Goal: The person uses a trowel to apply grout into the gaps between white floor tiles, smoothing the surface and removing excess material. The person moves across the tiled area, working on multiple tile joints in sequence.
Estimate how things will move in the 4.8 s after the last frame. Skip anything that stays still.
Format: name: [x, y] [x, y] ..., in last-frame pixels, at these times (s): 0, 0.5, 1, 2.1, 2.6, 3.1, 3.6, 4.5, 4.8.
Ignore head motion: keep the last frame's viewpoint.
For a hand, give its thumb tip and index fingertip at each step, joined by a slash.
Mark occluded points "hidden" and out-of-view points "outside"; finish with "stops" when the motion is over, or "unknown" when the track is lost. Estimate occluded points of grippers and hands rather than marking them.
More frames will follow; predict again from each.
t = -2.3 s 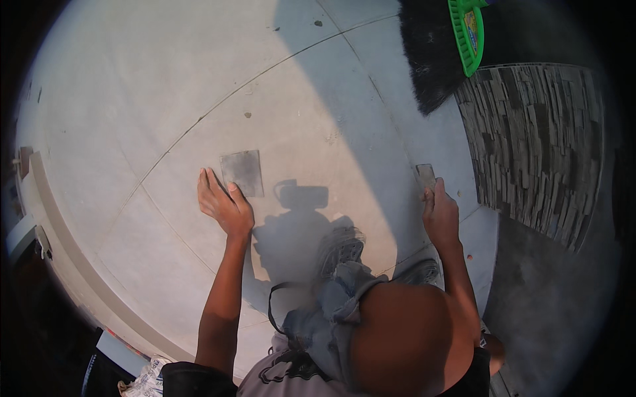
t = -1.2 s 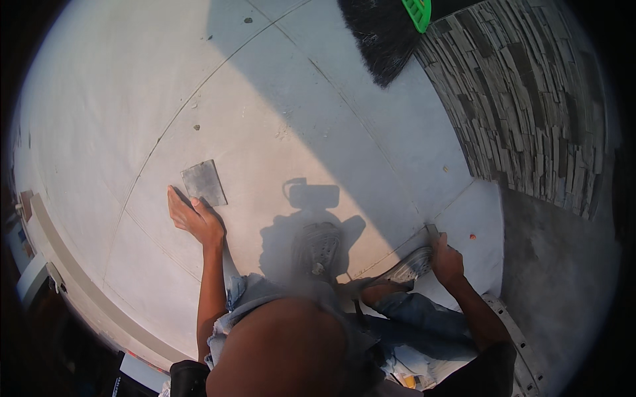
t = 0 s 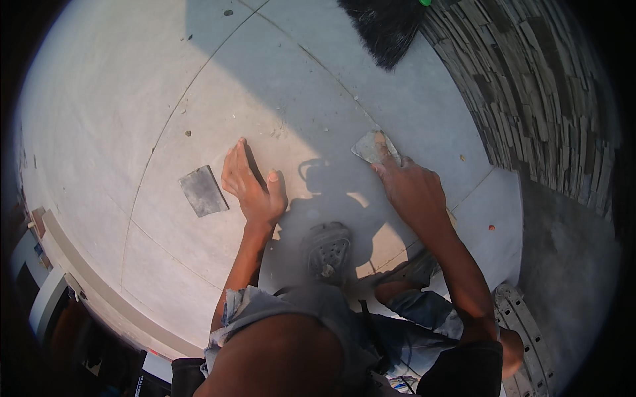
flat metal grout scraper: [376, 150] [359, 130] [326, 93] [421, 214] [416, 201] [421, 218] [412, 207] [418, 208] [368, 138]
left hand: [272, 169]/[239, 143] [275, 169]/[241, 143] [276, 168]/[245, 144] [259, 166]/[238, 142] unknown
right hand: [376, 168]/[383, 147] [359, 150]/[369, 127] [325, 109]/[337, 94] [419, 233]/[426, 210] [412, 221]/[421, 196] [415, 239]/[425, 216] [408, 227]/[415, 202] [411, 224]/[419, 201] [376, 165]/[382, 133]

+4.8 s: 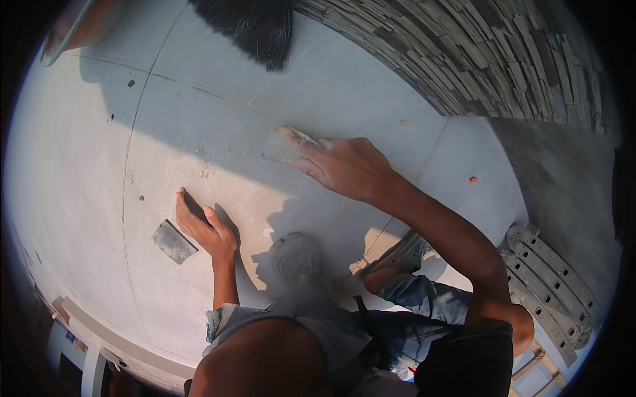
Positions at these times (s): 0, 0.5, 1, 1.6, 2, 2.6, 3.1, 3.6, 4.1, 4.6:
flat metal grout scraper: [286, 145] [459, 215] [394, 210] [383, 199] [400, 210] [398, 209] [375, 195] [368, 191] [392, 210] [394, 205]
left hand: [207, 207]/[179, 193] [200, 199]/[176, 186] [260, 192]/[208, 174] [272, 209]/[210, 173] [274, 209]/[213, 171] [276, 211]/[217, 173] [277, 209]/[216, 169] [273, 211]/[214, 171] [270, 213]/[211, 173] unknown
right hand: [304, 168]/[300, 134] [468, 245]/[466, 209] [400, 232]/[399, 207] [392, 220]/[392, 196] [406, 229]/[405, 206] [404, 227]/[403, 206] [390, 215]/[388, 194] [383, 213]/[381, 191] [399, 230]/[398, 208] [403, 226]/[402, 206]

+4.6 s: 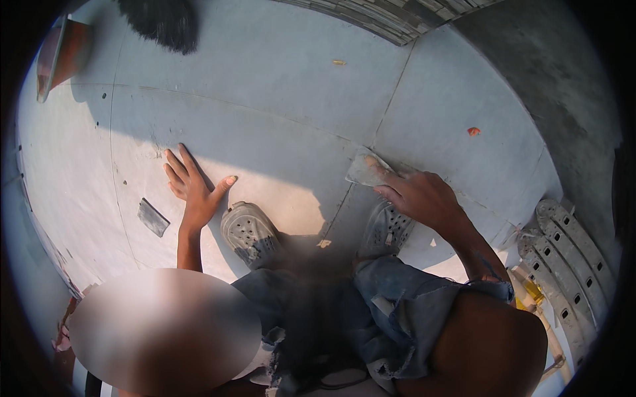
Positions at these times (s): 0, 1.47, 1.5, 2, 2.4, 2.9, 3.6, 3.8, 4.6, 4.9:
right hand: [381, 195]/[381, 170] [368, 199]/[372, 169] [369, 199]/[373, 169] [375, 195]/[374, 168] [387, 200]/[384, 173] [382, 185]/[376, 157] [383, 189]/[380, 163] [390, 193]/[384, 166] stops

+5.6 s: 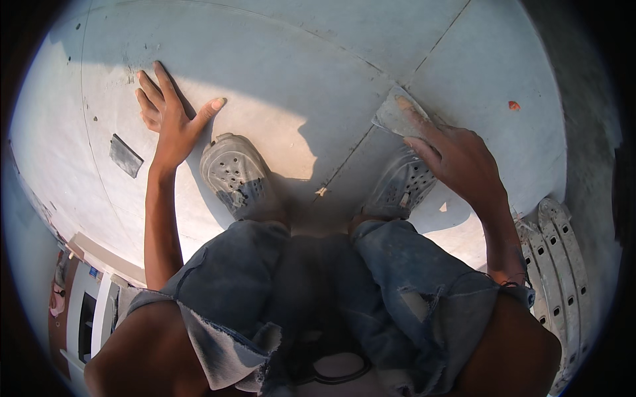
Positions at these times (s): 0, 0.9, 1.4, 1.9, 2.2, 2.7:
flat metal grout scraper: [399, 113] [402, 117] [379, 97] [392, 110] [351, 86] [405, 98]
right hand: [411, 146]/[410, 112] [410, 148]/[410, 114] [391, 130]/[390, 97] [404, 142]/[402, 111] [366, 116]/[363, 78] [420, 123]/[418, 101]

